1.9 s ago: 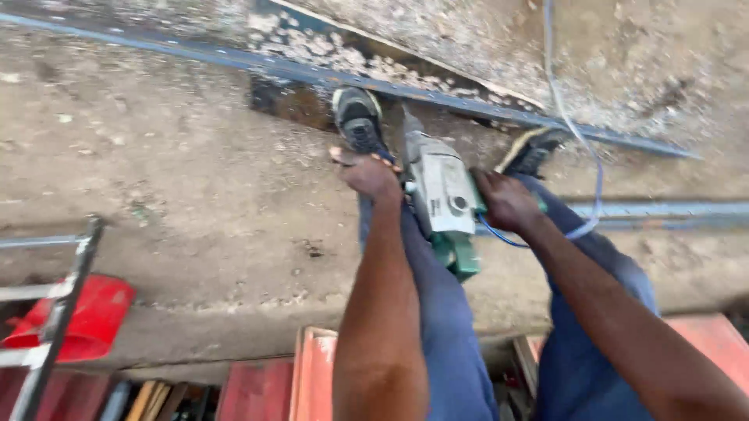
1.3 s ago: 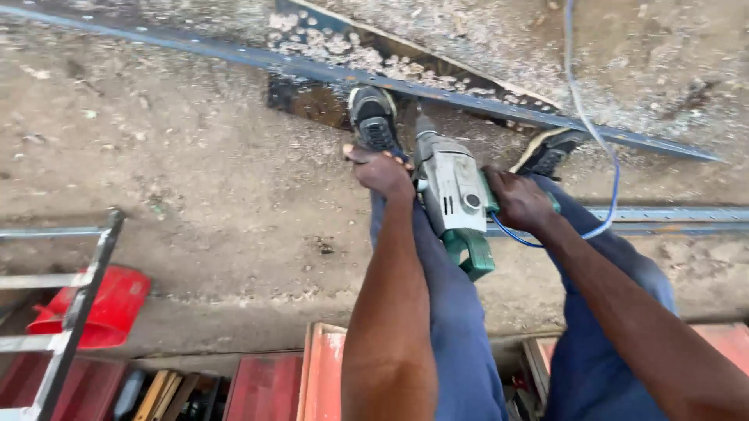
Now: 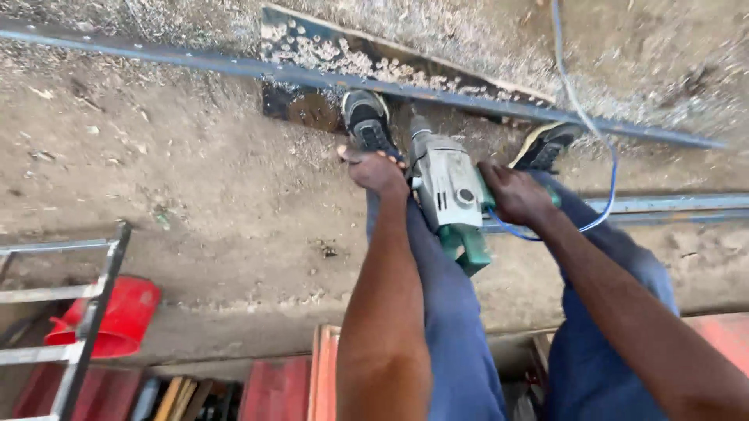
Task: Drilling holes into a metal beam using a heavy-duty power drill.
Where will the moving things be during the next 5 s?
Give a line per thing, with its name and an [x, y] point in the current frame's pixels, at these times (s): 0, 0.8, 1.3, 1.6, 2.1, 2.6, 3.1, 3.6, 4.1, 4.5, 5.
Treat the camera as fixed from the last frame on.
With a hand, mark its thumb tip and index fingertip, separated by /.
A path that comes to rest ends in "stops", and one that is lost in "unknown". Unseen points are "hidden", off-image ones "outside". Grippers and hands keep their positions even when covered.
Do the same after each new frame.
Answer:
grey and green corded power drill: [451, 188] [452, 192] [445, 193] [434, 199] [439, 194] [441, 194] [440, 196] [447, 191] [440, 198] [438, 190] [445, 190]
left hand: [334, 168]/[365, 165] [335, 162]/[361, 162] [330, 154]/[365, 153] [361, 163]/[367, 169] [336, 155]/[369, 155] [338, 156]/[367, 156] [330, 157]/[363, 156] [338, 159]/[366, 161] [334, 156]/[368, 157] [349, 150]/[378, 153] [336, 154]/[368, 156]
right hand: [493, 209]/[476, 168] [493, 208]/[477, 170] [481, 207]/[467, 172] [479, 210]/[466, 174] [481, 209]/[471, 171] [483, 211]/[466, 173] [480, 211]/[468, 173] stops

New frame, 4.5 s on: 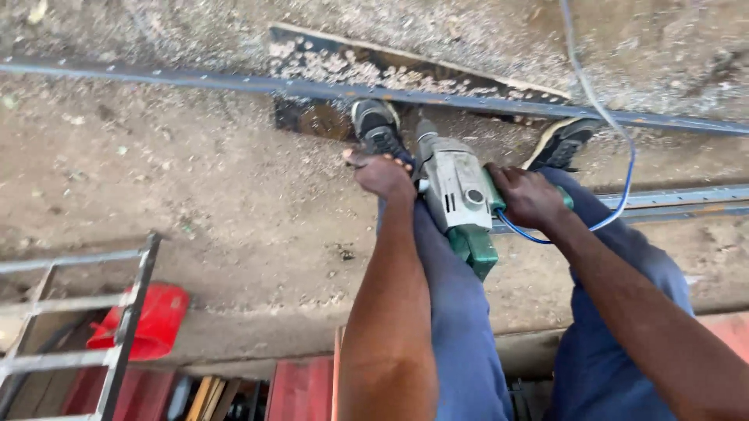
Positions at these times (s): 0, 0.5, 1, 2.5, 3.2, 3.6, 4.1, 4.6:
grey and green corded power drill: [459, 189] [466, 190] [464, 197] [478, 237] [481, 206] [490, 205] [488, 196] [479, 192]
left hand: [369, 152]/[398, 153] [357, 157]/[388, 157] [356, 161]/[382, 161] [384, 180]/[420, 189] [383, 165]/[407, 166] [388, 174]/[411, 177] [408, 165]/[421, 171] [387, 171]/[409, 160]
right hand: [502, 208]/[494, 169] [497, 211]/[495, 174] [499, 215]/[491, 176] [519, 254]/[506, 215] [520, 223]/[511, 185] [523, 218]/[519, 179] [529, 210]/[517, 170] [520, 215]/[515, 175]

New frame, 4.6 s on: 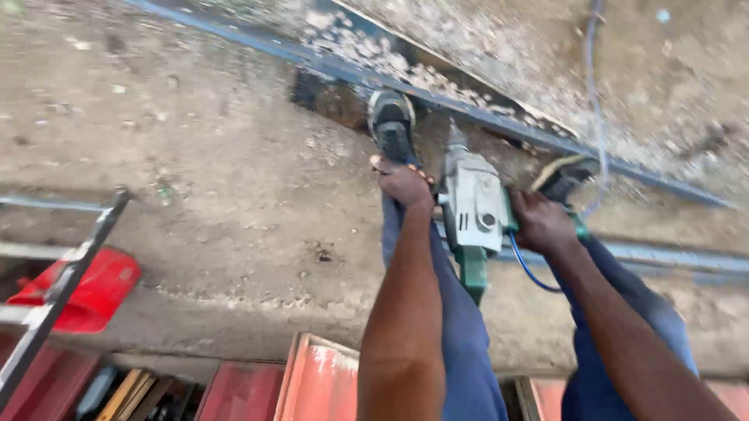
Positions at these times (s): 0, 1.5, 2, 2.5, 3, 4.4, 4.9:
grey and green corded power drill: [475, 208] [483, 209] [484, 200] [485, 213] [480, 214] [492, 207] [482, 199]
left hand: [388, 172]/[411, 165] [408, 156]/[399, 168] [404, 162]/[385, 167] [395, 158]/[394, 166] [393, 157]/[405, 167] [411, 157]/[386, 154] [408, 154]/[382, 149]
right hand: [511, 238]/[513, 197] [525, 227]/[515, 188] [533, 225]/[518, 181] [508, 238]/[509, 193] [517, 238]/[508, 189] stops

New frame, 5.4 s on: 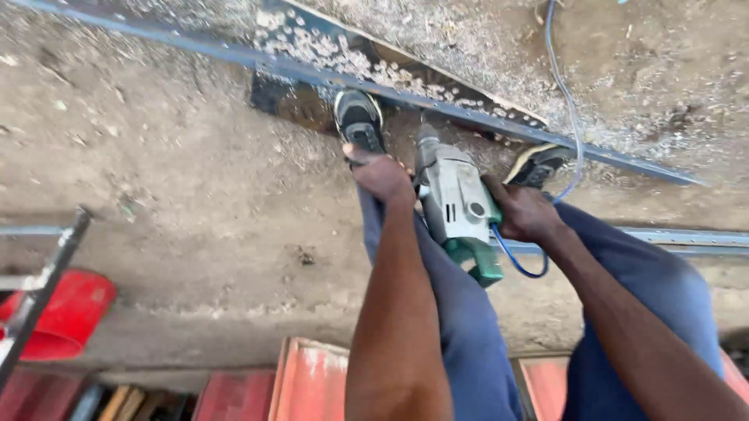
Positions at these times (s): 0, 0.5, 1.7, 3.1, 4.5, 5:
left hand: [401, 157]/[371, 160] [390, 161]/[349, 155] [380, 150]/[350, 148] [390, 146]/[358, 153] [365, 133]/[366, 156] [352, 136]/[370, 152]

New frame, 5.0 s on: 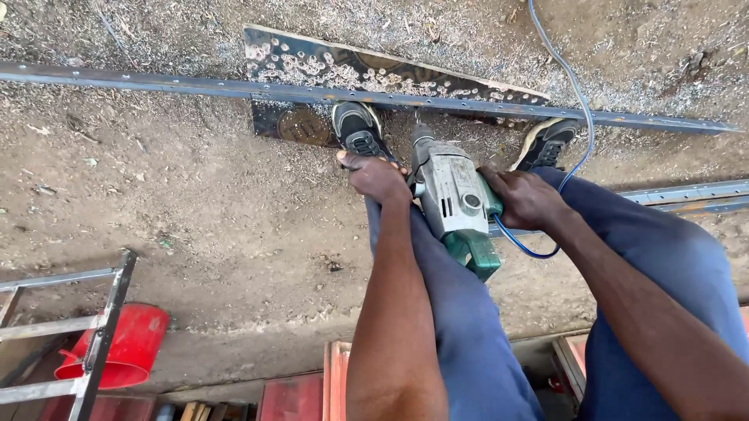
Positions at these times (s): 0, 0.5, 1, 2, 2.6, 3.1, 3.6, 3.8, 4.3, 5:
grey and green corded power drill: [455, 194] [454, 185] [470, 188] [457, 189] [447, 190] [463, 189] [464, 179] [461, 178] [476, 190] [432, 274]
left hand: [349, 154]/[370, 165] [351, 159]/[366, 160] [381, 157]/[338, 163] [384, 166]/[342, 169] [368, 163]/[333, 166] [385, 145]/[344, 146] [387, 147]/[363, 162] [359, 155]/[384, 158] [383, 178]/[397, 187] [360, 190]/[369, 189]
right hand: [498, 207]/[480, 168] [501, 205]/[483, 164] [506, 206]/[486, 163] [498, 208]/[482, 165] [493, 210]/[477, 168] [499, 211]/[484, 164] [510, 196]/[492, 155] [501, 193]/[492, 155] [521, 180]/[503, 154] [504, 249]/[492, 220]

